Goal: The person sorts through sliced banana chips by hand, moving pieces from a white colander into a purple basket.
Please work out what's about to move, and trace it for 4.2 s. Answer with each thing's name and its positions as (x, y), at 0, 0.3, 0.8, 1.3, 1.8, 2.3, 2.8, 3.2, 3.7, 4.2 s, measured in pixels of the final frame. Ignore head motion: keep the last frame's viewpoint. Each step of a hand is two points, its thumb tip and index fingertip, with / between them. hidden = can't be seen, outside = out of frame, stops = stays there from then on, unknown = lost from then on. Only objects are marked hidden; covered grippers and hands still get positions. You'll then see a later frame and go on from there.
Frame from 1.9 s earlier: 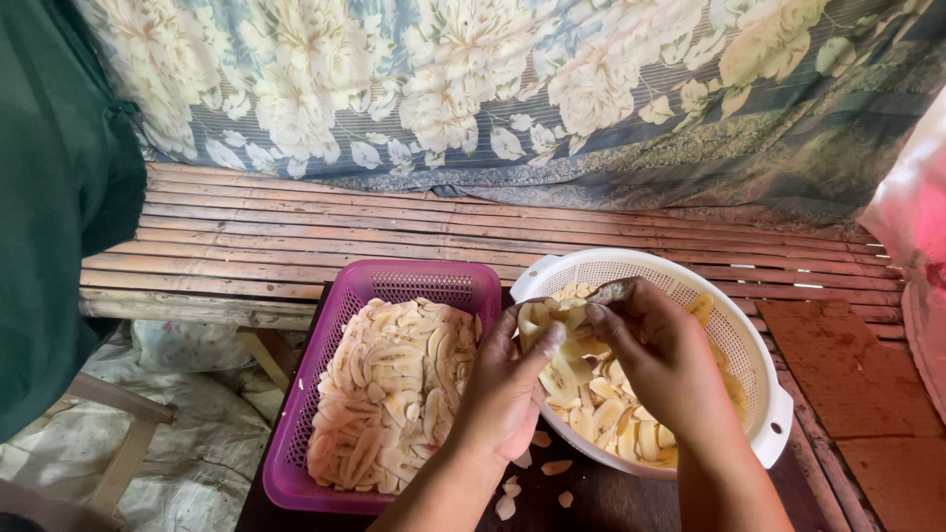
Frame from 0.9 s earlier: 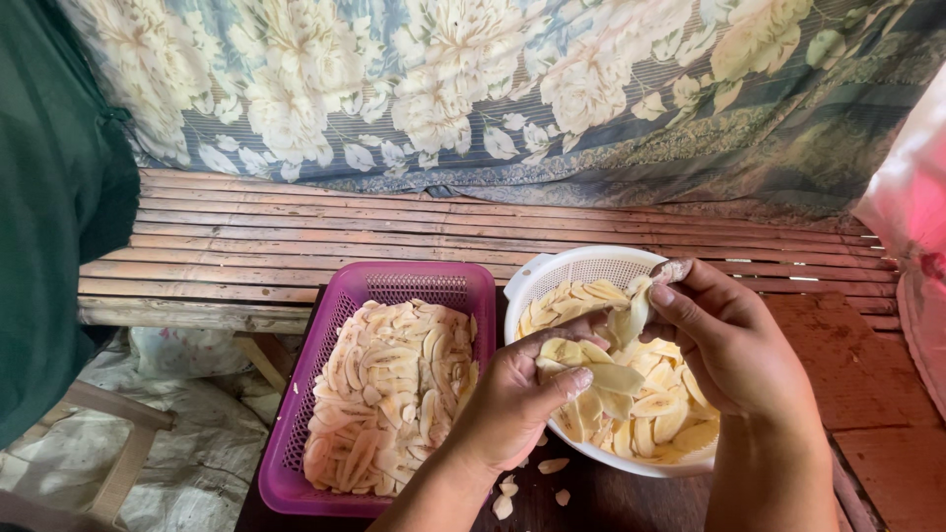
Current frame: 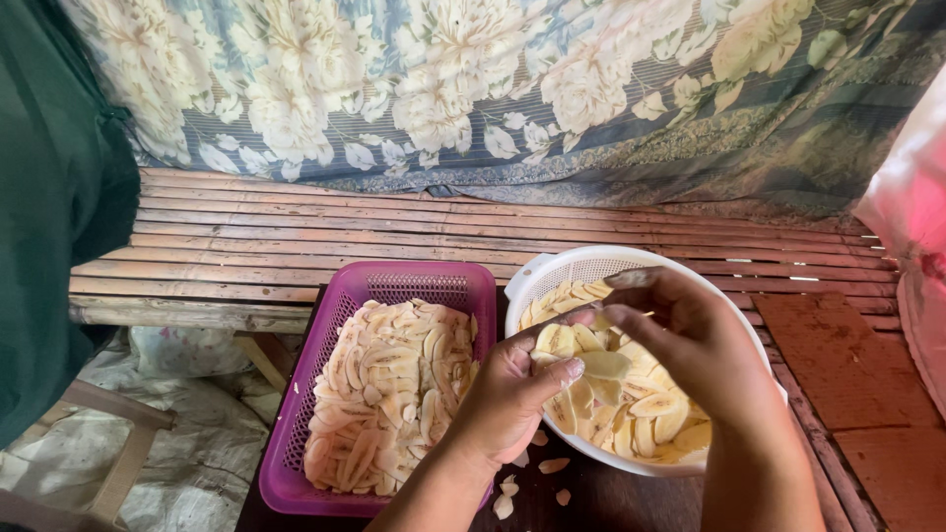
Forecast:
bunch of banana slices: (585, 369) (579, 366) (557, 347) (538, 342) (553, 350) (541, 350) (509, 310) (529, 316) (533, 327) (534, 333)
left hand: (578, 366)/(588, 324) (577, 362)/(588, 321) (552, 338)/(554, 314) (528, 324)/(539, 313) (546, 333)/(558, 321) (513, 316)/(548, 303) (496, 324)/(504, 282) (523, 329)/(527, 280) (537, 331)/(532, 284) (534, 327)/(537, 302)
right hand: (622, 314)/(613, 298) (628, 315)/(618, 296) (642, 316)/(632, 298) (626, 313)/(625, 311) (592, 334)/(595, 311) (611, 309)/(618, 299) (539, 367)/(537, 322) (569, 337)/(564, 322) (569, 342)/(564, 330) (594, 327)/(594, 309)

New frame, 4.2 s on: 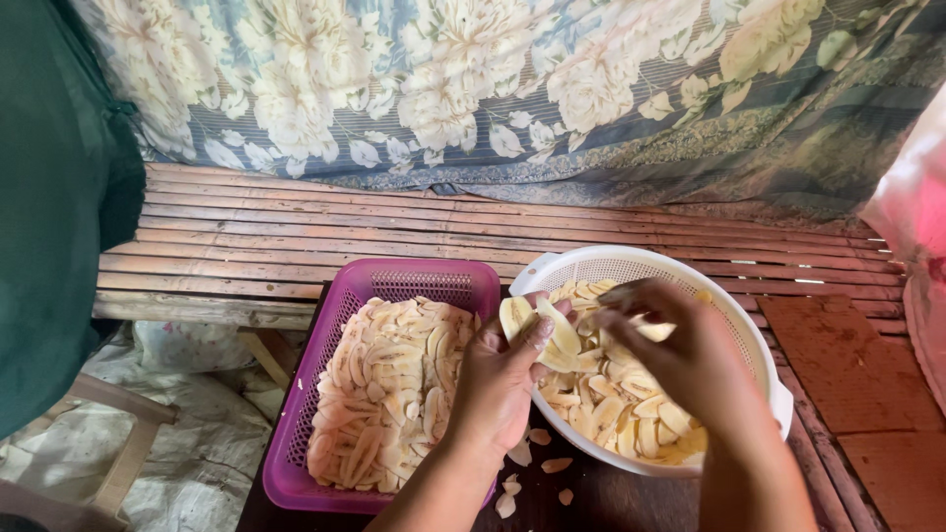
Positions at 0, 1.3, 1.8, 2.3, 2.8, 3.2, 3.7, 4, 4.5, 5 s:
bunch of banana slices: (542, 331) (557, 347) (575, 363) (593, 342) (564, 349) hidden hidden hidden hidden hidden
left hand: (543, 325)/(545, 300) (533, 327)/(556, 316) (553, 330)/(588, 329) (588, 374)/(599, 334) (566, 361)/(560, 318) (550, 334)/(551, 296) (443, 366)/(436, 356) (440, 398)/(427, 367) (441, 396)/(423, 361) (463, 415)/(446, 354)
right hand: (603, 325)/(603, 308) (578, 368)/(579, 341) (593, 337)/(586, 312) (633, 301)/(626, 299) (649, 296)/(647, 287) (605, 334)/(602, 328) (659, 306)/(662, 305) (663, 305)/(663, 296) (651, 312)/(654, 306) (643, 317)/(644, 305)

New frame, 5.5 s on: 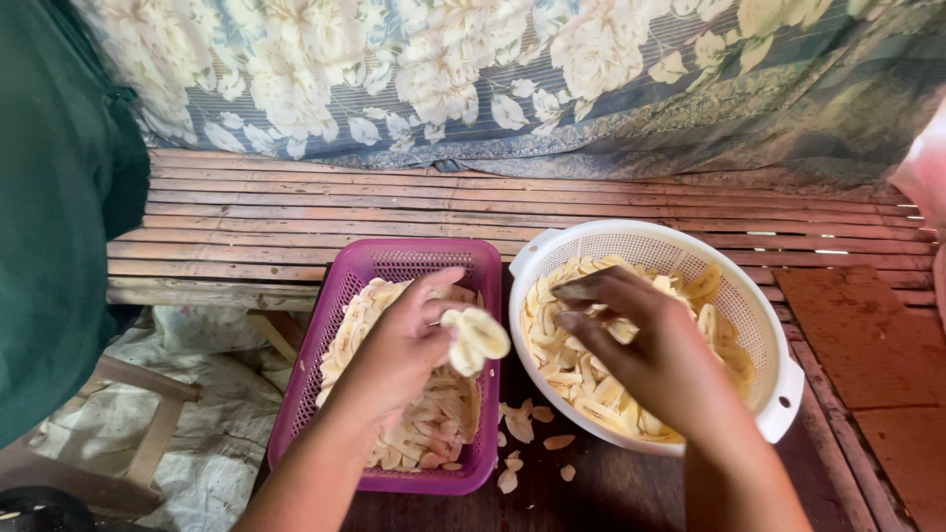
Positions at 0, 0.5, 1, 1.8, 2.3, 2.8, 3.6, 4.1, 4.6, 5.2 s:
small clump of banana slices: (473, 338) (513, 330) (494, 325) hidden hidden hidden hidden hidden hidden hidden
large clump of banana slices: hidden hidden hidden hidden hidden hidden hidden (434, 313) (396, 275) (475, 282)
left hand: (460, 329)/(461, 273) (504, 327)/(492, 241) (495, 320)/(466, 233) (425, 264)/(437, 248) (447, 292)/(469, 283) (452, 302)/(461, 297) (433, 325)/(445, 303) (423, 322)/(437, 308) (405, 270)/(399, 253) (447, 283)/(468, 241)
right hand: (567, 323)/(562, 304) (601, 325)/(595, 312) (590, 294)/(592, 286) (598, 306)/(603, 291) (599, 308)/(603, 294) (597, 307)/(599, 290) (596, 308)/(599, 290) (596, 313)/(594, 290) (586, 319)/(585, 297) (526, 338)/(518, 290)

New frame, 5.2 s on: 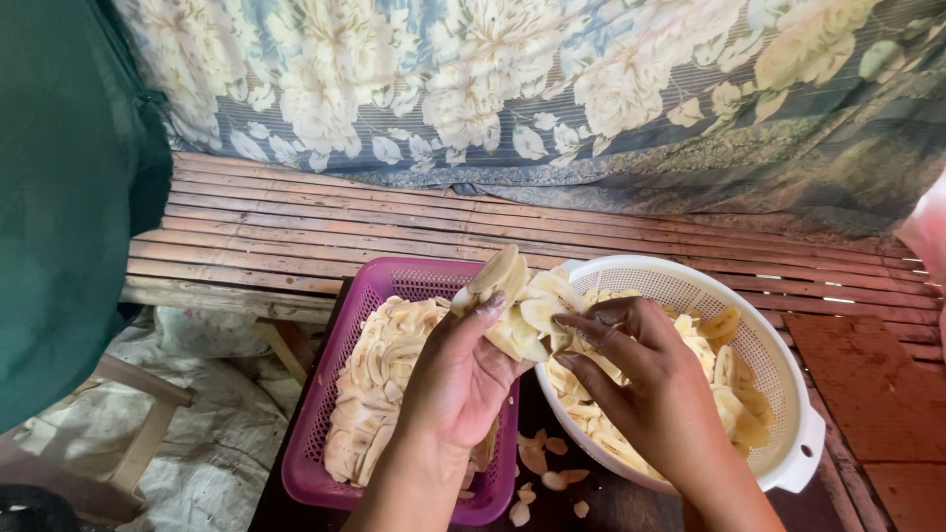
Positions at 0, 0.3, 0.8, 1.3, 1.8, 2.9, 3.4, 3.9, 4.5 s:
large clump of banana slices: (520, 306) (522, 309) (544, 314) (566, 334) (596, 369) (587, 362) (573, 351) (560, 341) (565, 343)
left hand: (494, 306)/(512, 265) (511, 316)/(519, 275) (521, 321)/(541, 287) (540, 328)/(562, 302) (584, 369)/(602, 349) (585, 372)/(584, 325) (570, 352)/(570, 314) (561, 343)/(563, 310) (548, 335)/(567, 308)
right hand: (569, 365)/(564, 317) (561, 365)/(561, 322) (589, 350)/(595, 328) (702, 301)/(682, 304) (631, 337)/(623, 330) (688, 310)/(678, 306) (625, 356)/(625, 328) (731, 291)/(716, 305) (598, 354)/(617, 319)

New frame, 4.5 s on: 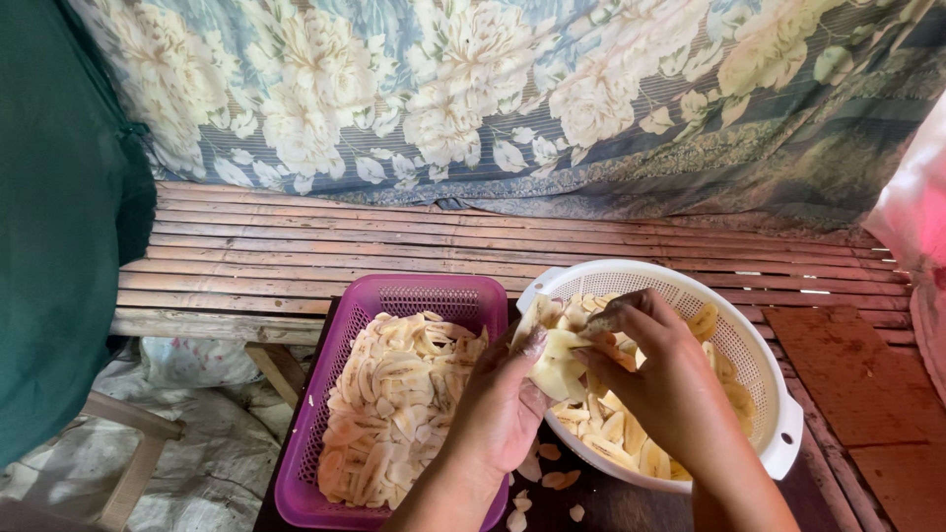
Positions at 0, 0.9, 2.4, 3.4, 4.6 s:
large clump of banana slices: (553, 349) (576, 356) (588, 362) (571, 354) (538, 334)
left hand: (536, 343)/(552, 314) (565, 361)/(564, 321) (579, 381)/(574, 327) (556, 353)/(557, 334) (522, 334)/(518, 314)
right hand: (585, 358)/(601, 323) (699, 285)/(702, 291) (665, 314)/(682, 290) (626, 328)/(630, 302) (608, 335)/(603, 329)

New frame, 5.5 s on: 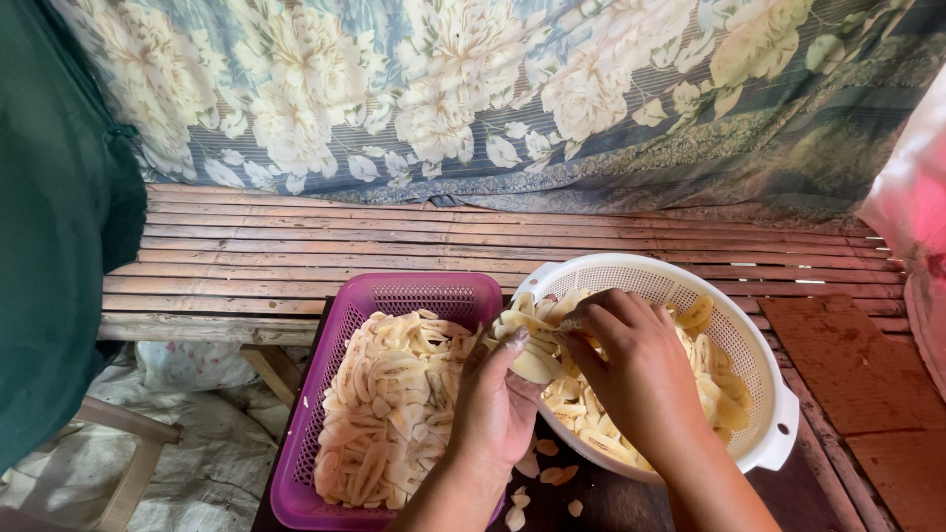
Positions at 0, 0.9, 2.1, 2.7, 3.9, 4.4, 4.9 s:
large clump of banana slices: (532, 335) (525, 327) (531, 341) (542, 345) (517, 333) (534, 333) (526, 317)
left hand: (519, 341)/(525, 326) (543, 349)/(527, 308) (556, 350)/(540, 309) (560, 353)/(542, 310) (526, 335)/(526, 322) (509, 337)/(529, 308) (491, 326)/(533, 306)
right hand: (568, 347)/(582, 330) (572, 350)/(578, 321) (568, 334)/(567, 323) (637, 293)/(634, 289) (572, 346)/(561, 325) (627, 313)/(633, 299) (534, 369)/(537, 335)

